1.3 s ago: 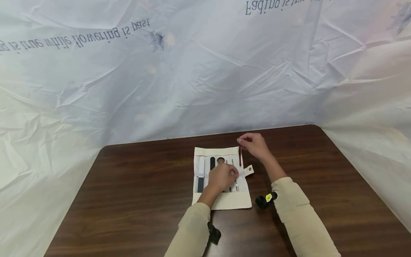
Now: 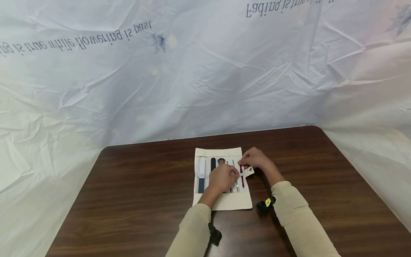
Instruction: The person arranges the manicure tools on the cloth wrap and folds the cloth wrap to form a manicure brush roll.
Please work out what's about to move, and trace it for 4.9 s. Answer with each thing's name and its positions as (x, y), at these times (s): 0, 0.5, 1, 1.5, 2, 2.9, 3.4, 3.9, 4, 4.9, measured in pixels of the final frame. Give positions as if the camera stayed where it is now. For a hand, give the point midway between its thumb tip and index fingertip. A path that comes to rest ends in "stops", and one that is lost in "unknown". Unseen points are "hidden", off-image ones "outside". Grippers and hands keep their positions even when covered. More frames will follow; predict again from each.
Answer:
cream cloth wrap: (222, 179) (222, 179) (222, 178) (226, 180) (231, 174) (231, 174) (229, 167) (228, 170) (228, 170) (229, 175)
thin red manicure tool: (242, 176) (242, 174) (242, 174) (243, 167) (228, 154) (224, 154) (224, 155) (224, 159) stops
left hand: (241, 176) (211, 158) (197, 150) (196, 162) (201, 197) (204, 190) (206, 183) (203, 178) (203, 180) (202, 189)
right hand: (242, 165) (253, 167) (251, 202) (263, 194) (258, 154) (260, 187) (259, 178) (262, 173) (262, 174) (265, 183)

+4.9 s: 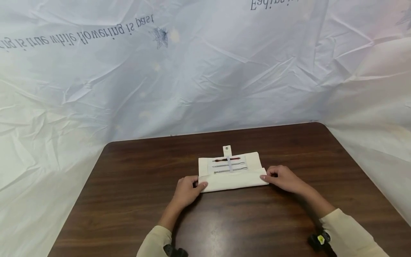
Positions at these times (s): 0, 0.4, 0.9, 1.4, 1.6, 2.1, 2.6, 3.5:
left hand: (205, 188) (209, 183) (208, 186) (201, 175) (200, 174) (201, 174) (222, 178) (222, 178)
right hand: (269, 181) (263, 175) (263, 180) (261, 165) (258, 162) (256, 163) (256, 164) (227, 167)

